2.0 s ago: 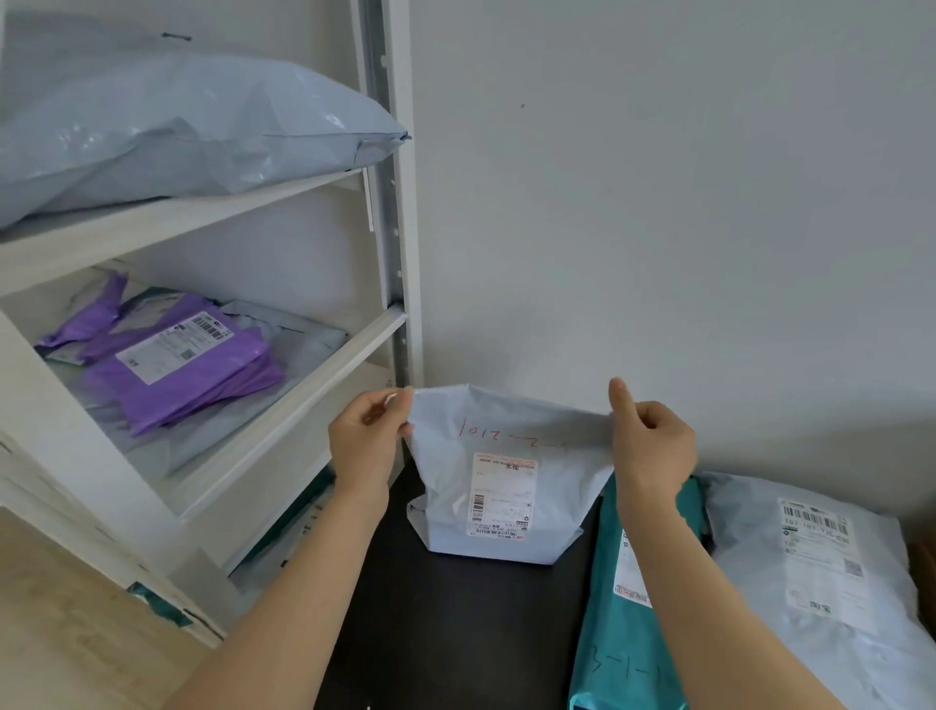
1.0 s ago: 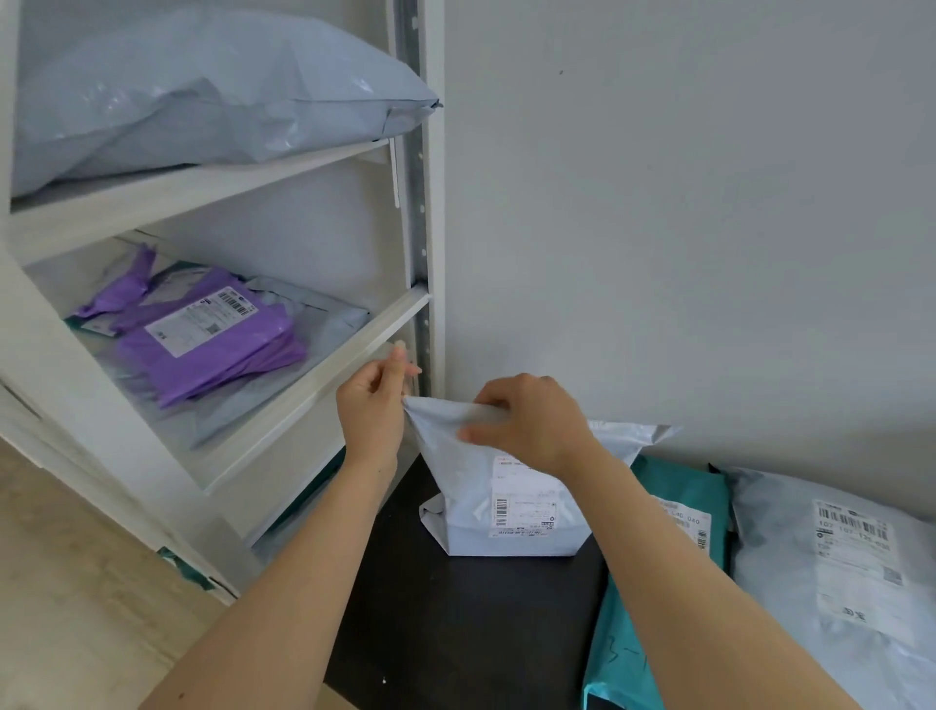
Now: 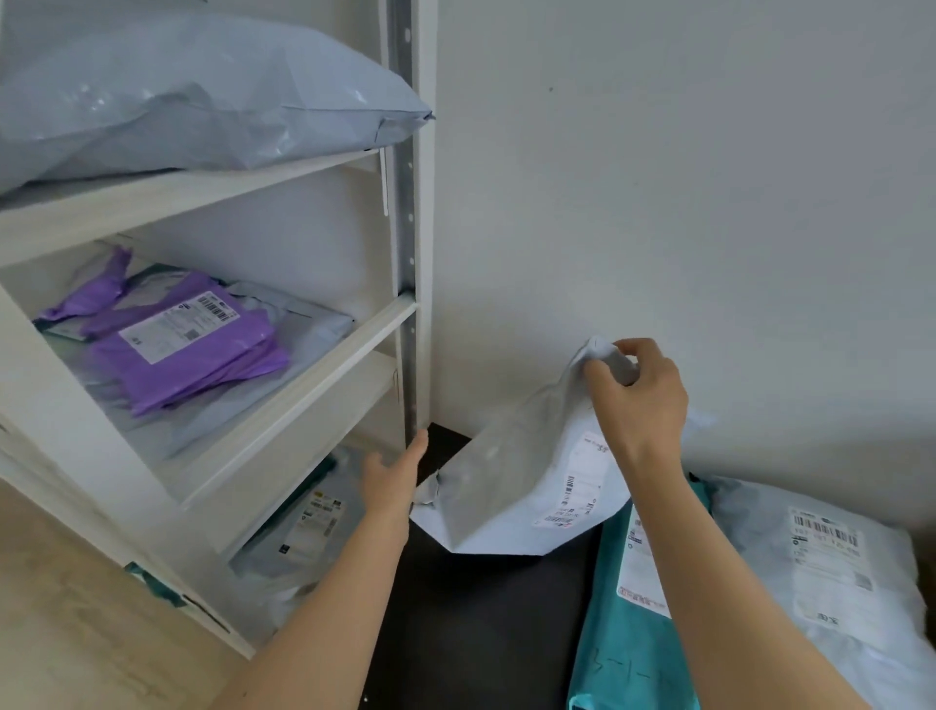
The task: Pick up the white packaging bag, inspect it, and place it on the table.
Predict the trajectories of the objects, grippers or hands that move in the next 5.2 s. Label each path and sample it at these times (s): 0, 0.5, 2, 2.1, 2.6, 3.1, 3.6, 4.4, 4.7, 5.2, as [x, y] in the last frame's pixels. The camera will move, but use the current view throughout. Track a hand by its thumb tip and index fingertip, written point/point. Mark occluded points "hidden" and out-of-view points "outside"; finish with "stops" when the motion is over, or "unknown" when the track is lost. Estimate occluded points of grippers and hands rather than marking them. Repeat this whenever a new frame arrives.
white plastic mailer bag with red handwriting: [529, 468] [547, 474] [535, 459] [534, 457] [522, 458] [527, 455] [510, 470] [513, 434] [521, 428] [537, 409]
left hand: [428, 435]/[387, 450] [482, 526]/[470, 475] [397, 380]/[409, 407] [396, 380]/[408, 410] [437, 372]/[440, 392] [432, 392]/[441, 405] [403, 417]/[415, 419] [416, 379]/[430, 396] [414, 355]/[433, 378] [428, 339]/[448, 358]
right hand: [598, 356]/[608, 346] [584, 363]/[619, 350] [675, 421]/[685, 438] [675, 431]/[684, 446] [634, 406]/[657, 392] [442, 459]/[464, 394] [475, 419]/[483, 399] [621, 391]/[603, 424] [644, 397]/[626, 433] [651, 375]/[634, 417]

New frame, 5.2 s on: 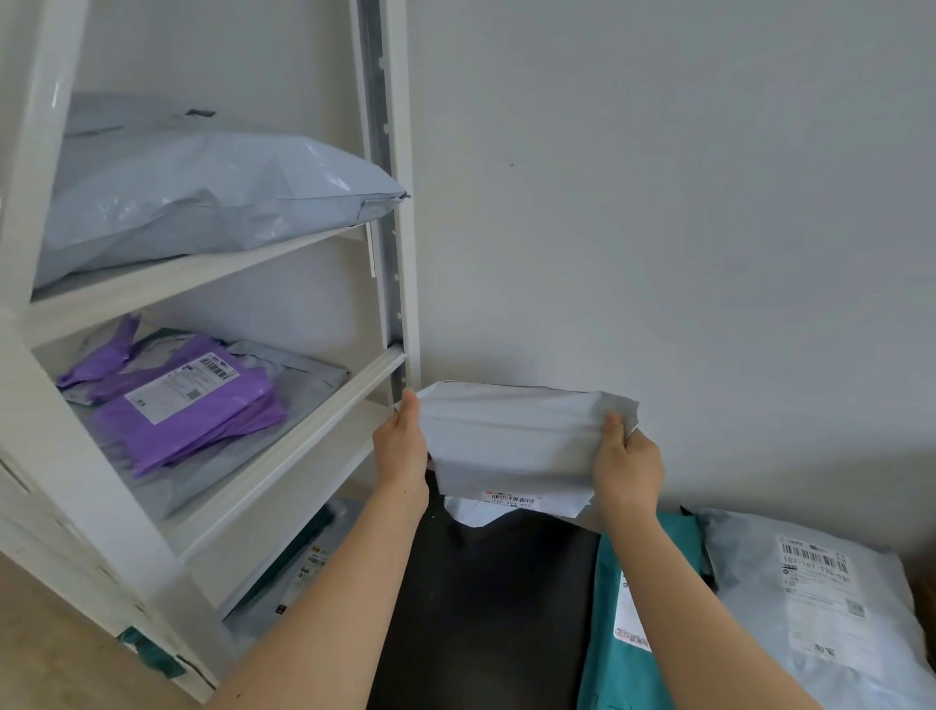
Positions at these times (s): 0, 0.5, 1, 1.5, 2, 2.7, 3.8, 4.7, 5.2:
white plastic mailer bag with red handwriting: [516, 448] [536, 446] [520, 443] [498, 469] [461, 489] [459, 503] [484, 540] [492, 526] [485, 527]
left hand: [412, 387]/[432, 404] [394, 386]/[429, 387] [377, 422]/[367, 453] [388, 424]/[387, 430] [418, 402]/[430, 408] [435, 393]/[434, 401] [368, 408]/[380, 427] [412, 510]/[382, 511] [391, 522]/[387, 531]
right hand: [621, 411]/[608, 452] [654, 429]/[634, 457] [634, 453]/[631, 468] [589, 485]/[603, 487] [578, 460]/[583, 490] [543, 499]/[561, 523] [614, 463]/[608, 473] [564, 511]/[574, 517] [546, 518]/[570, 514]

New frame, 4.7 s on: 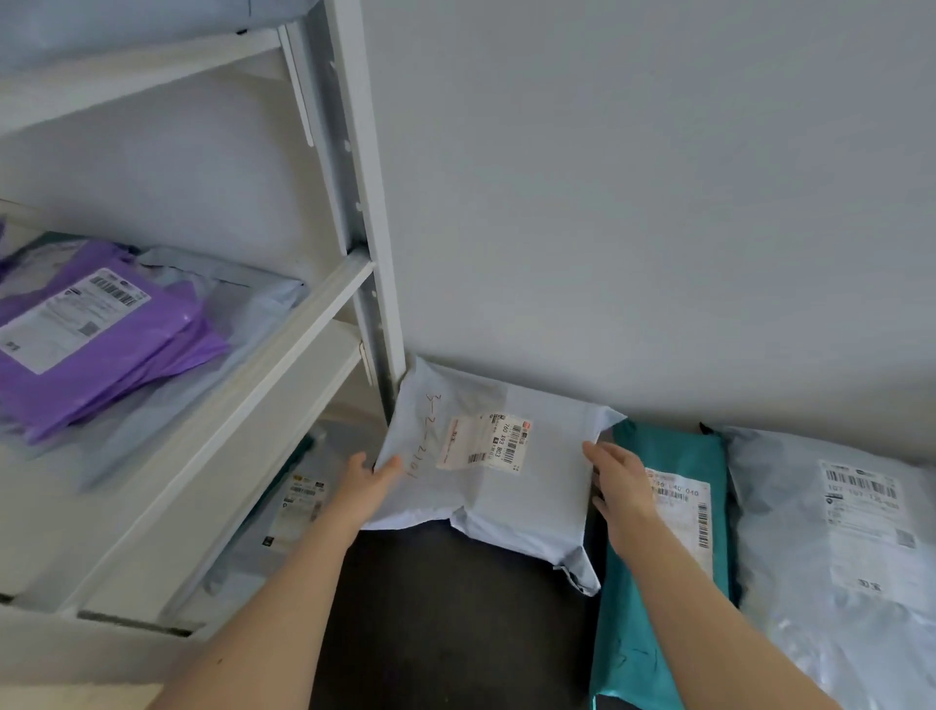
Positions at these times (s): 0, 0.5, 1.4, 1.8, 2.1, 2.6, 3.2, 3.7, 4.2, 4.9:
white plastic mailer bag with red handwriting: [494, 463] [486, 463] [530, 448] [536, 426] [541, 449] [514, 410] [533, 414] [523, 435] [513, 465] [493, 476]
left hand: [401, 452]/[366, 450] [377, 463]/[373, 474] [393, 371]/[422, 406] [448, 431]/[433, 412] [457, 502]/[461, 455] [468, 420]/[460, 428] [481, 426]/[464, 430] [467, 447]/[461, 445] [450, 454]/[452, 474] [492, 410]/[479, 414]
right hand: [578, 444]/[586, 447] [557, 452]/[581, 442] [560, 417]/[554, 450] [632, 395]/[615, 405] [631, 409]/[602, 408] [576, 447]/[565, 448] [592, 477]/[580, 443] [578, 508]/[569, 467] [586, 463]/[587, 467] [547, 491]/[552, 426]

